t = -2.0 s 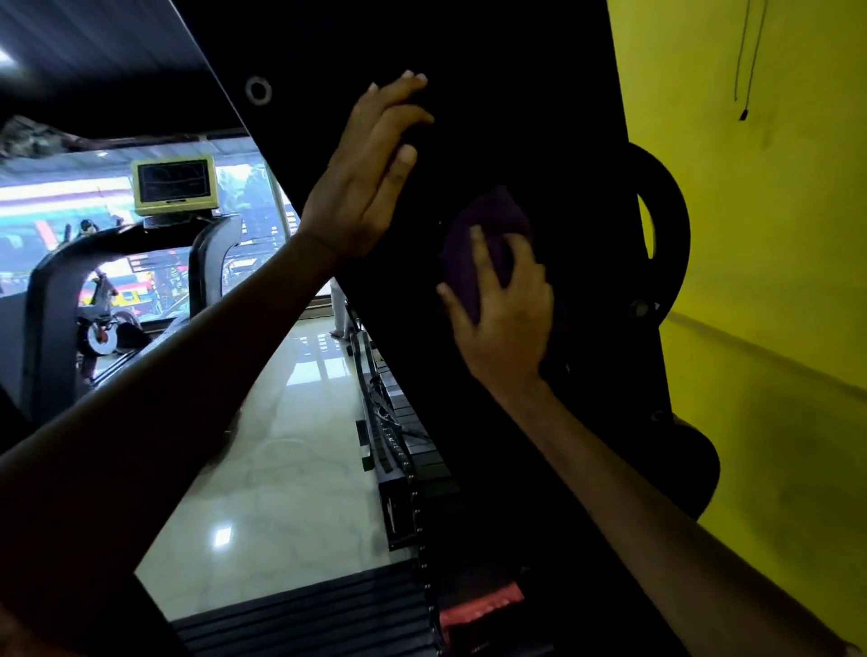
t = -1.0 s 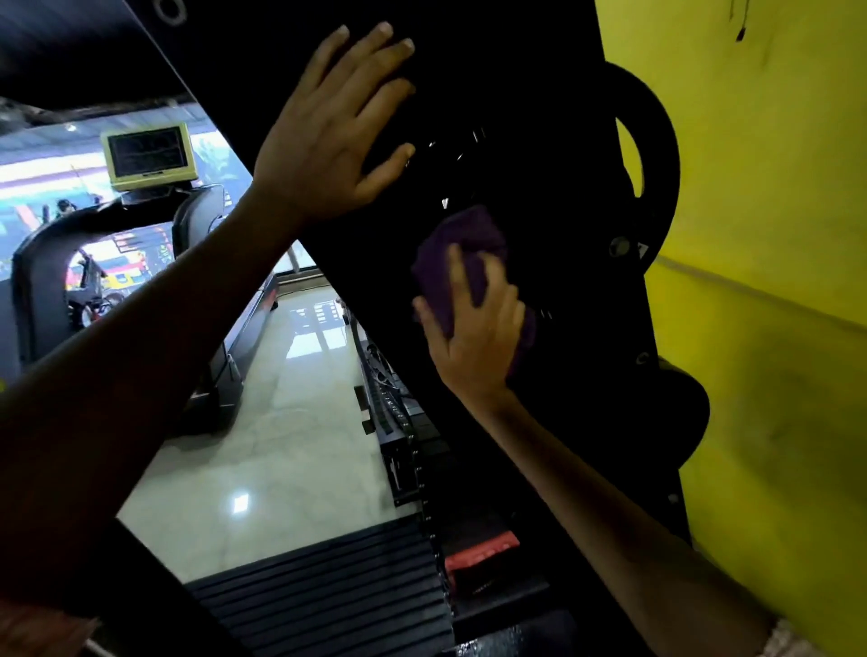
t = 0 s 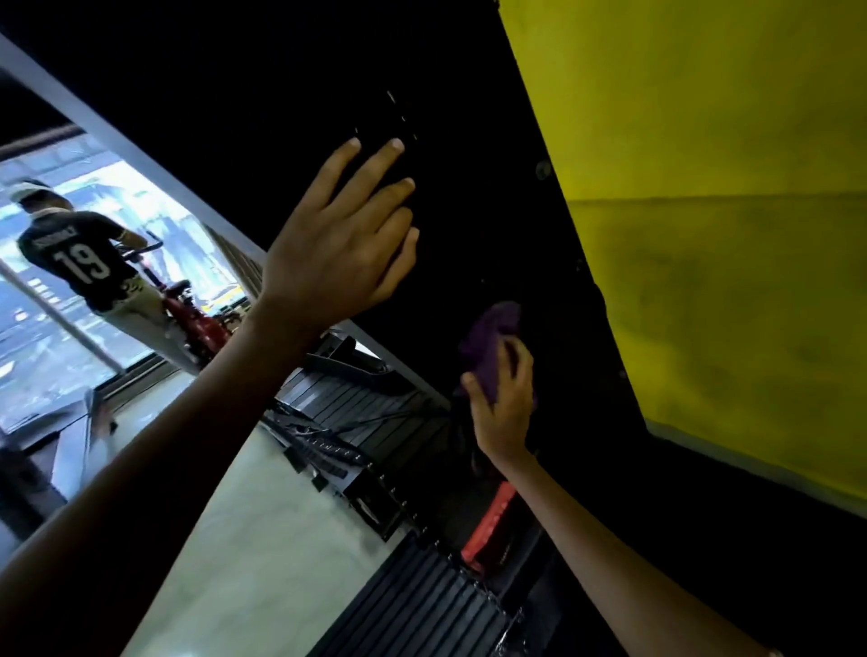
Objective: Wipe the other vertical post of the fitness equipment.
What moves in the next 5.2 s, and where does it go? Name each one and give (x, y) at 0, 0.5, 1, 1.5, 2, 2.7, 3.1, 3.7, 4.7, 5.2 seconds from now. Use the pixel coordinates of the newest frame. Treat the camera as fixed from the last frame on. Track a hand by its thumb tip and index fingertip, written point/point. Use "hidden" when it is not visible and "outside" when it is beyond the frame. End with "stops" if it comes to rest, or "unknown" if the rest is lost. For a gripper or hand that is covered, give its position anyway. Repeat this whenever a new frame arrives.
purple cleaning cloth: (490, 350) (453, 312) (540, 367) (510, 176) (516, 75) (583, 187) (597, 241) (571, 319) (520, 397) (518, 403)
left hand: (414, 217)/(398, 198) (415, 210)/(393, 192) (415, 219)/(398, 165) (418, 210)/(406, 139) (420, 213)/(410, 147) (515, 204)/(510, 139) (516, 205)/(509, 143) (512, 272)/(511, 223) (507, 282)/(513, 237) (519, 286)/(513, 236)
right hand: (464, 363)/(489, 335) (421, 332)/(458, 295) (540, 345)/(560, 355) (490, 181)/(516, 159) (489, 94)/(517, 65) (573, 176)/(590, 178) (591, 243)/(606, 241) (560, 302)/(579, 305) (514, 395)/(539, 392) (506, 400)/(531, 392)

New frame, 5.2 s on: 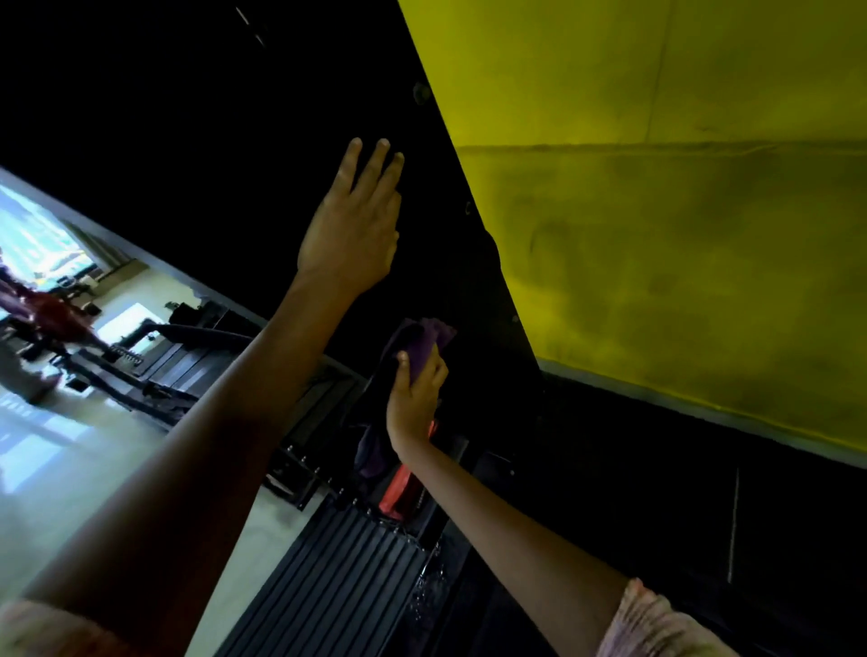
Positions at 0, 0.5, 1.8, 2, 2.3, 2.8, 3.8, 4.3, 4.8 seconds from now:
purple cleaning cloth: (415, 355) (438, 308) (438, 313) (438, 313) (487, 243) (462, 289) (472, 328) (507, 290) (508, 290)
left hand: (402, 228)/(392, 171) (399, 221)/(367, 176) unknown
right hand: (401, 353)/(427, 342) (422, 311)/(436, 296) unknown

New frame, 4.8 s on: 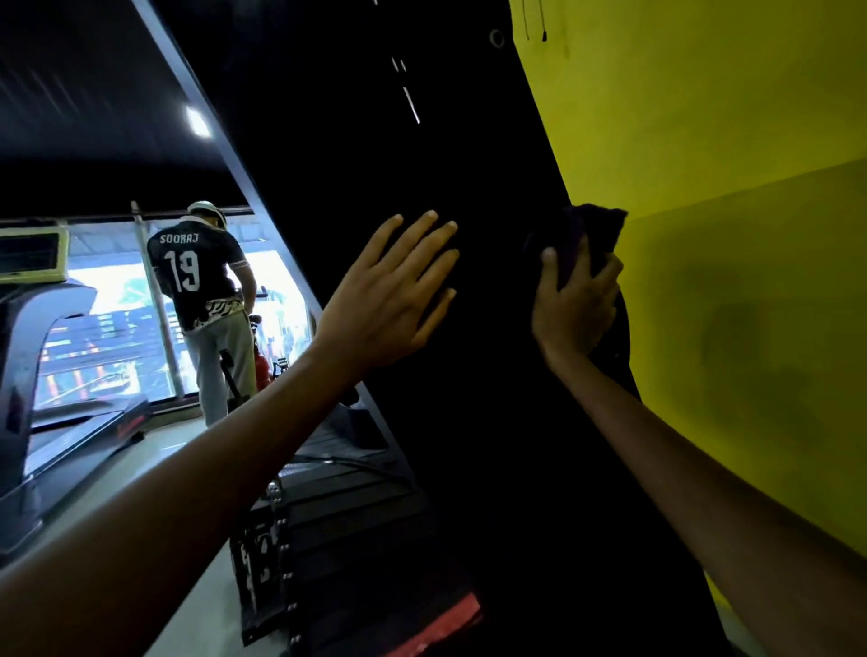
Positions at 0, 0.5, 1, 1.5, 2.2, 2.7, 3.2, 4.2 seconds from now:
purple cleaning cloth: (583, 244) (504, 140) (515, 246) (509, 338) (546, 357) (579, 332) (613, 415) (607, 594)
left hand: (451, 278)/(442, 236) (442, 265)/(423, 217) (443, 259)/(423, 225) (440, 267)/(423, 226) (450, 290)/(429, 240) (493, 349)/(476, 284) (500, 364)/(486, 302) (500, 364)/(480, 306)
right hand: (547, 246)/(579, 234) (470, 170)/(498, 132) (484, 253)/(521, 231) (468, 360)/(498, 333) (511, 373)/(534, 349) (566, 354)/(588, 323) (595, 421)/(619, 410) (594, 589)/(613, 587)

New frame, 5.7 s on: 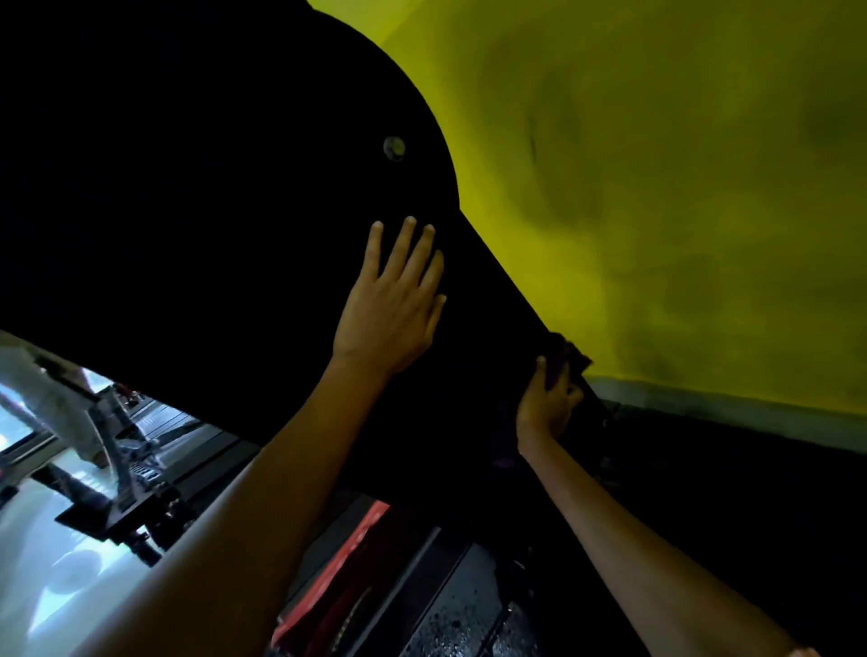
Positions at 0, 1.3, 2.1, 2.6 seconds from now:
purple cleaning cloth: (561, 366) (572, 372) (601, 426) (531, 421)
left hand: (440, 291)/(427, 242) (461, 306)/(455, 235) (464, 307)/(457, 238) (401, 329)/(399, 283)
right hand: (546, 361)/(562, 362) (553, 386)/(568, 374) (592, 420)/(607, 431) (522, 423)/(543, 418)

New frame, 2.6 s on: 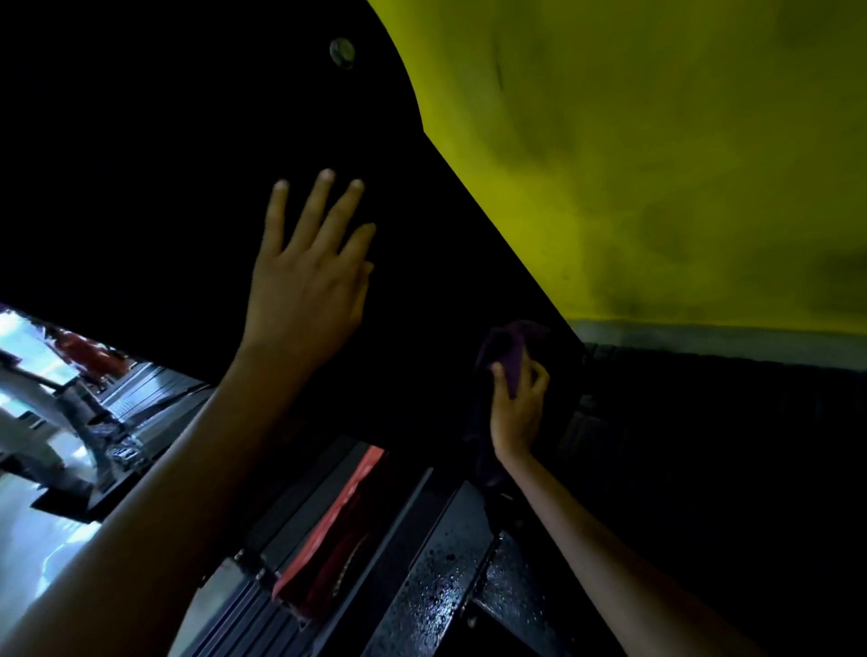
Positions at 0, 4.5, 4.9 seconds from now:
purple cleaning cloth: (511, 359) hidden (541, 324)

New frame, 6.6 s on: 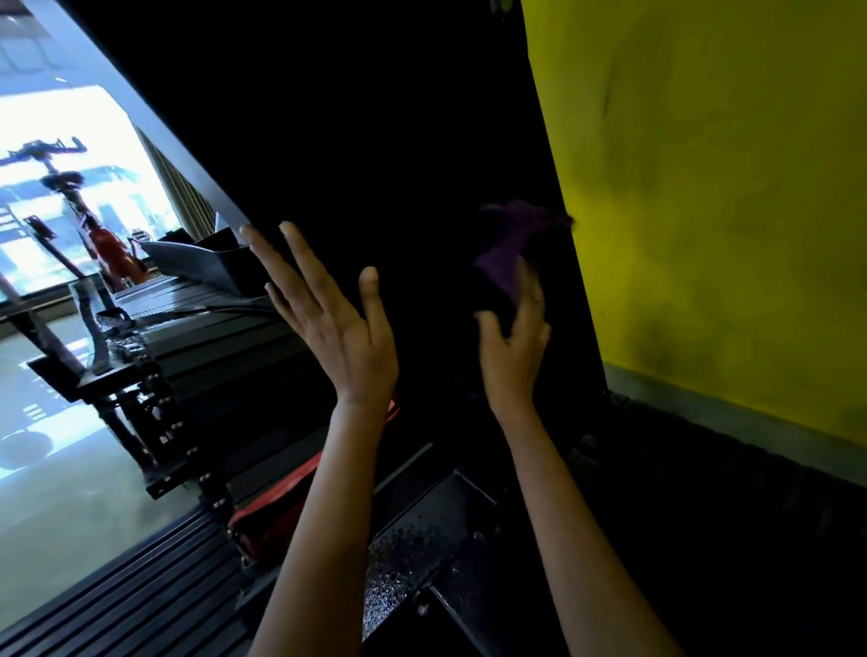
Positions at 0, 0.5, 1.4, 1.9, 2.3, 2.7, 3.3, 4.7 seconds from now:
purple cleaning cloth: (515, 244) (455, 211) (539, 183) (529, 103) (453, 107) (300, 114) outside (408, 372)
left hand: (360, 262)/(286, 216) (364, 263)/(297, 220) (299, 219)/(189, 174) (364, 249)/(206, 176) (371, 256)/(208, 181) (354, 240)/(207, 182) (368, 248)/(226, 190) (368, 343)/(332, 324)
right hand: (489, 313)/(525, 271) (421, 297)/(456, 229) (501, 195)/(548, 171) (494, 137)/(532, 98) (420, 159)/(451, 93) (324, 210)/(292, 108) (295, 56)/outside (414, 404)/(397, 372)

